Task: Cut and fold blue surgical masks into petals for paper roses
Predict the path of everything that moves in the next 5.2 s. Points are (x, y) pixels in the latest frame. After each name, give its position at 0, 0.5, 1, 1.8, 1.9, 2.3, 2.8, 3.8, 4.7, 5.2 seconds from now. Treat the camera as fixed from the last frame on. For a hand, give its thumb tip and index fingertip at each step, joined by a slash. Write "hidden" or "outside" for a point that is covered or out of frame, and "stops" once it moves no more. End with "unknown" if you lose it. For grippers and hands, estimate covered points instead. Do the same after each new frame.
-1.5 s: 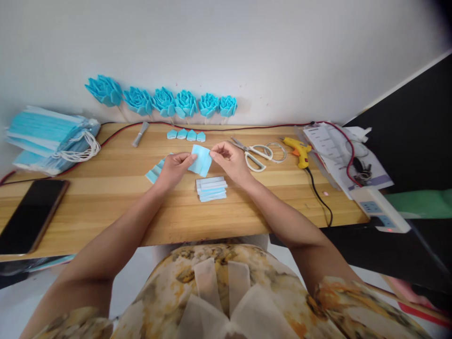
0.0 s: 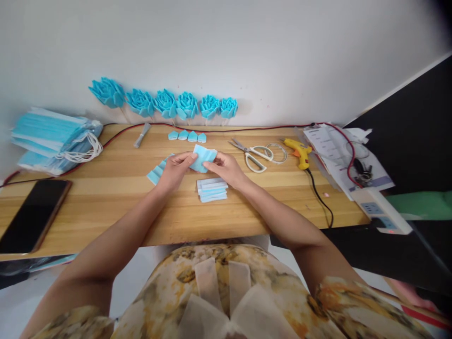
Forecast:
right hand: (203, 163)/(202, 159) (206, 160)/(217, 168) (206, 157)/(218, 166) (215, 151)/(207, 153) (214, 150)/(206, 154) (207, 161)/(207, 164) (212, 158)/(210, 161) (212, 154)/(213, 159) (214, 150)/(207, 157) (205, 159)/(220, 165)

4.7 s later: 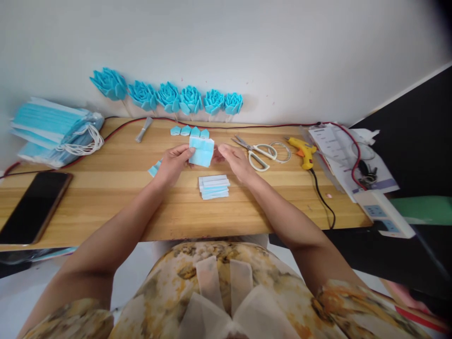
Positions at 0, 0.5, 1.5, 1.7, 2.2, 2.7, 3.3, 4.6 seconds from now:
blue and white cut mask piece: (201, 152) (205, 155) (206, 155) (205, 154) (207, 158) (205, 160) stops
left hand: (197, 149)/(196, 156) (201, 153)/(197, 162) (202, 154)/(196, 165) (201, 154)/(195, 164) (197, 158)/(202, 158) (200, 152)/(204, 149) (204, 157)/(201, 160) (202, 154)/(198, 158)
right hand: (217, 147)/(209, 153) (208, 155)/(223, 162) (215, 148)/(222, 161) (212, 152)/(220, 160) (217, 151)/(210, 151) (209, 158)/(210, 162) stops

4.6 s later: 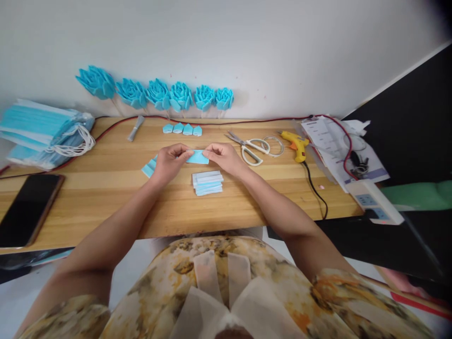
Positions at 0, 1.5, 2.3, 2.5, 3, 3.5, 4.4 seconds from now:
right hand: (202, 153)/(205, 159) (203, 155)/(204, 159) (201, 157)/(190, 144) (202, 154)/(196, 152) (201, 147)/(215, 157) (211, 139)/(218, 146) (201, 150)/(201, 140)

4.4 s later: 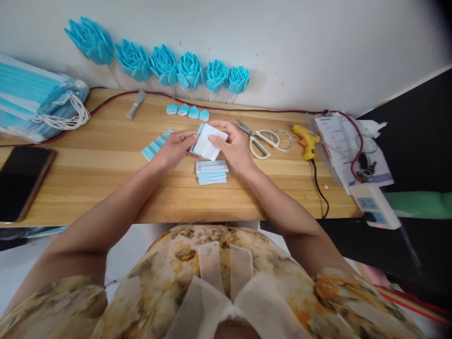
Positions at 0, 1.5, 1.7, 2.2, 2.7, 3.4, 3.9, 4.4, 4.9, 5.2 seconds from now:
left hand: (203, 134)/(205, 142) (200, 135)/(206, 134) (199, 134)/(207, 132) (201, 134)/(209, 135) (203, 135)/(205, 141) (196, 126)/(202, 130) (203, 136)/(210, 133) (200, 131)/(209, 133) (202, 135)/(207, 135) (202, 136)/(208, 136)
right hand: (208, 135)/(208, 124) (202, 150)/(197, 137) (204, 146)/(200, 135) (213, 132)/(207, 129) (216, 131)/(215, 135) (217, 132)/(215, 134) (219, 126)/(218, 130) (219, 126)/(218, 131) (219, 126)/(217, 131) (218, 128)/(215, 120)

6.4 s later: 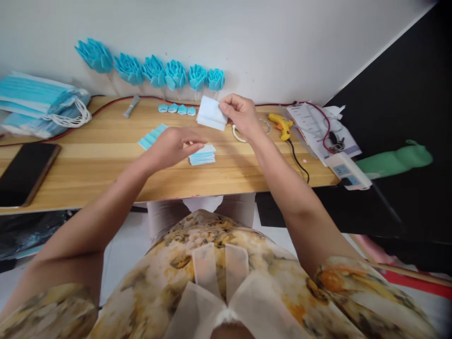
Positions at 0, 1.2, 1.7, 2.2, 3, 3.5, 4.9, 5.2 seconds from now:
blue and white cut mask piece: (212, 113) (260, 132) (248, 114) (227, 120) (208, 125) (225, 157) (205, 157) (207, 154)
right hand: (218, 103)/(221, 111) (273, 122)/(271, 133) (256, 102)/(252, 112) (231, 110)/(235, 118) (211, 114)/(215, 119) (224, 146)/(226, 150) (205, 151)/(207, 151) (207, 145)/(211, 150)

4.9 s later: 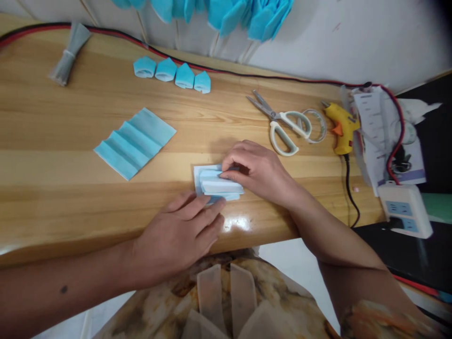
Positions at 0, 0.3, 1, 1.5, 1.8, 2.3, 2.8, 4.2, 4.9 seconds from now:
blue and white cut mask piece: (221, 186) (227, 191) (219, 190) (239, 223) (231, 211) (224, 195) (218, 180) (217, 179) (226, 197)
left hand: (214, 230)/(221, 220) (215, 229)/(217, 222) (212, 228)/(216, 222) (213, 228)/(215, 222) (206, 226)/(205, 234) (210, 226)/(224, 219) (211, 223)/(220, 214) (209, 219)/(215, 218) (209, 222)/(211, 221)
right hand: (221, 173)/(225, 174) (229, 175)/(233, 178) (231, 190)/(231, 189) (255, 208)/(245, 200) (233, 197)/(233, 198) (224, 181)/(224, 185) (222, 166)/(216, 168) (214, 170)/(213, 166) (225, 186)/(228, 185)

